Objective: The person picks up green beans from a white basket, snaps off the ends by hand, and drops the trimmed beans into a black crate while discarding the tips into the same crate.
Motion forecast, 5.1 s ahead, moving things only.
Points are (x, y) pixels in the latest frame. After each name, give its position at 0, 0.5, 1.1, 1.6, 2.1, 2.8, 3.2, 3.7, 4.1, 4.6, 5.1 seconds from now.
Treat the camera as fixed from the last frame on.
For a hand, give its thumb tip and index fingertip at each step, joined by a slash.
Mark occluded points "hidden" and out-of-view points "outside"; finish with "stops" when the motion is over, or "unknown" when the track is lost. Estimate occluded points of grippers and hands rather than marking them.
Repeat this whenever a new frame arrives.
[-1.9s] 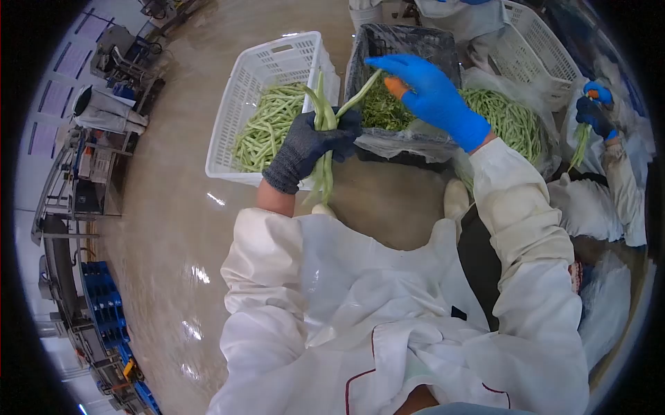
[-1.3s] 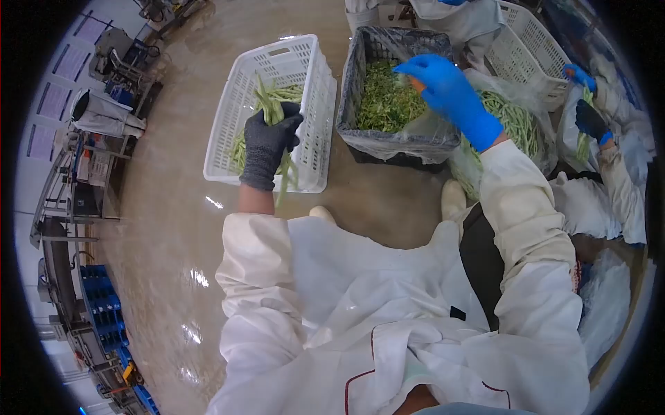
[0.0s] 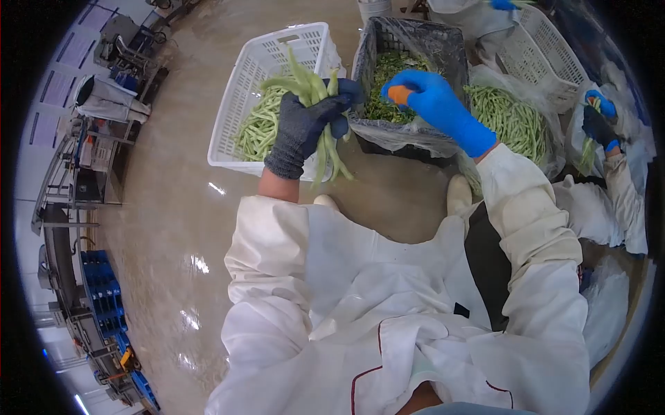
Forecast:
bunch of green beans: (317, 109) (339, 115) (255, 117) (270, 111) (272, 113) (355, 106) (329, 104) (308, 107) (294, 112) (348, 125) (349, 104)
left hand: (346, 102)/(350, 91) (364, 115)/(370, 108) (233, 91)/(244, 66) (271, 83)/(274, 68) (267, 85)/(274, 66) (364, 117)/(357, 98) (344, 112)/(335, 101) (327, 85)/(330, 73) (315, 100)/(318, 91) (377, 125)/(372, 123) (373, 110)/(365, 102)
right hand: (392, 95)/(382, 86) (392, 98)/(376, 91) (418, 93)/(411, 67) (391, 99)/(382, 83) (384, 101)/(374, 77) (381, 118)/(371, 103) (399, 100)/(386, 91) (393, 109)/(381, 107) (409, 83)/(400, 57) (381, 104)/(368, 95) (388, 97)/(379, 89)

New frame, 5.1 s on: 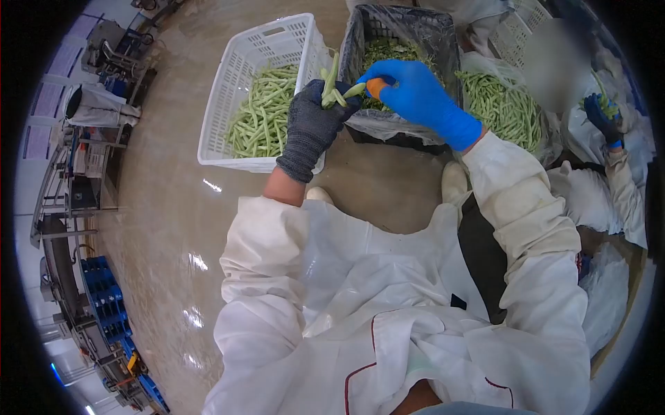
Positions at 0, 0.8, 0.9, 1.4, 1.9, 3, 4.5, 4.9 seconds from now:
bunch of green beans: (331, 95) (277, 102) (280, 102) (315, 121) (259, 112) (328, 107) (341, 109) (275, 100)
left hand: (357, 101)/(348, 92) (268, 70)/(275, 64) (276, 68)/(280, 63) (340, 105)/(346, 96) (253, 79)/(257, 77) (351, 107)/(353, 103) (361, 116)/(364, 113) (291, 85)/(299, 76)
right hand: (372, 86)/(363, 78) (355, 110)/(343, 116) (359, 111)/(347, 116) (383, 78)/(372, 65) (393, 85)/(382, 62) (371, 90)/(357, 69) (372, 100)/(363, 87) (388, 90)/(372, 72)

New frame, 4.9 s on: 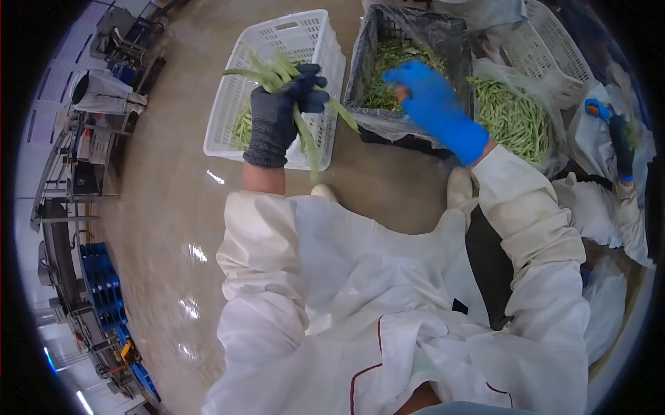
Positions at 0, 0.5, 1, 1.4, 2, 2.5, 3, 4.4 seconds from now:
bunch of green beans: (290, 93) (285, 94) (315, 90) (341, 107) (243, 107) (353, 116) (353, 121) (301, 95)
left hand: (307, 79)/(315, 70) (294, 73)/(300, 60) (349, 101)/(337, 77) (369, 109)/(370, 100) (254, 86)/(254, 79) (380, 131)/(377, 126) (376, 139)/(376, 135) (284, 68)/(296, 59)
right hand: (403, 90)/(388, 72) (379, 112)/(364, 109) (390, 100)/(388, 92) (387, 93)/(374, 100) (421, 73)/(421, 51) (376, 100)/(366, 93) (387, 107)/(365, 100) (389, 98)/(371, 95)

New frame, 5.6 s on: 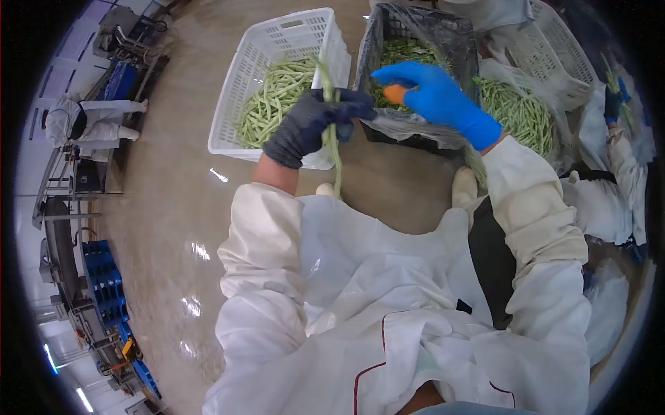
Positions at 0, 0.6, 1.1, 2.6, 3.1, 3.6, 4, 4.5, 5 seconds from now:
bunch of green beans: (330, 112) (354, 101) (357, 92) (306, 89) (298, 91) (298, 95) (249, 83) (351, 95) (358, 93)
left hand: (353, 109)/(366, 103) (376, 111)/(380, 108) (376, 97)/(378, 83) (313, 71)/(318, 60) (296, 66)/(303, 60) (313, 88)/(311, 79) (257, 92)/(243, 85) (360, 116)/(358, 110) (372, 95)/(374, 91)
right hand: (393, 91)/(381, 77) (401, 89)/(402, 81) (410, 73)/(399, 79) (413, 92)/(395, 77) (382, 133)/(373, 131) (431, 57)/(427, 45) (442, 79)/(440, 62) (390, 92)/(373, 73) (391, 87)/(374, 77)

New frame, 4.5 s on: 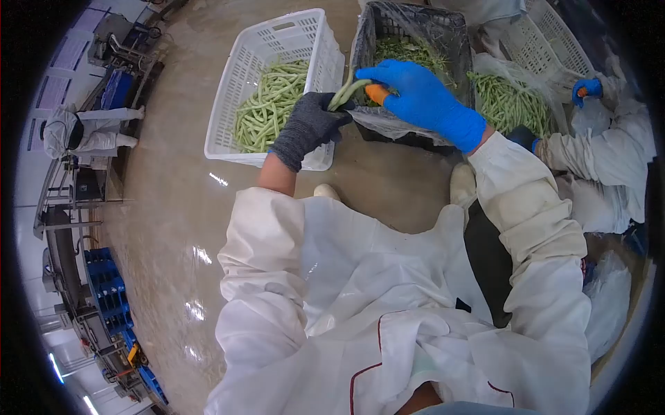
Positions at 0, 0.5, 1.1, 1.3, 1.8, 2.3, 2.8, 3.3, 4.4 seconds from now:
bunch of green beans: (342, 96) (347, 95) (315, 87) (325, 91) (241, 92) (349, 102) (361, 95) (299, 102) (332, 113)
left hand: (352, 118)/(349, 112) (362, 96)/(363, 92) (333, 78)/(330, 75) (347, 89)/(346, 86) (260, 91)/(234, 99) (353, 110)/(342, 100) (371, 107)/(370, 104) (243, 67)/(282, 43) (303, 60)/(330, 52)
right hand: (380, 93)/(362, 74) (380, 87)/(363, 78) (361, 126)/(360, 116) (373, 135)/(370, 127) (438, 59)/(440, 39) (390, 95)/(378, 85) (388, 87)/(383, 81) (426, 74)/(421, 54) (368, 147)/(361, 139)

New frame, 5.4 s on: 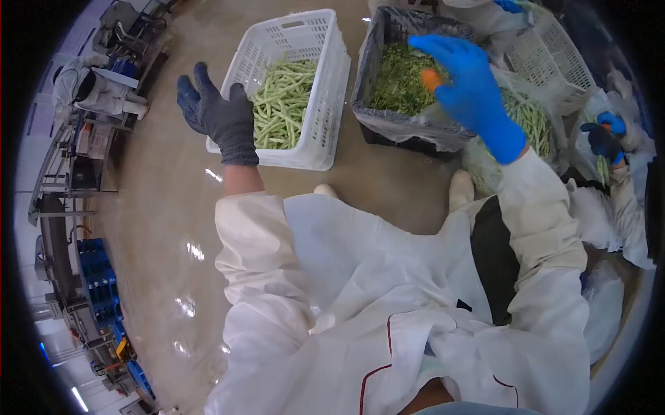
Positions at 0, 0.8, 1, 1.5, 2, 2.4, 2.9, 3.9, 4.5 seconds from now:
left hand: (234, 81)/(199, 76) (285, 72)/(279, 70) (278, 71)/(271, 69) (297, 73)/(291, 74) (321, 81)/(312, 83) (328, 96)/(321, 89) (345, 108)/(338, 100) (356, 124)/(348, 115) (366, 131)/(350, 123)
right hand: (433, 72)/(416, 44) (168, 364)/(89, 331) unknown

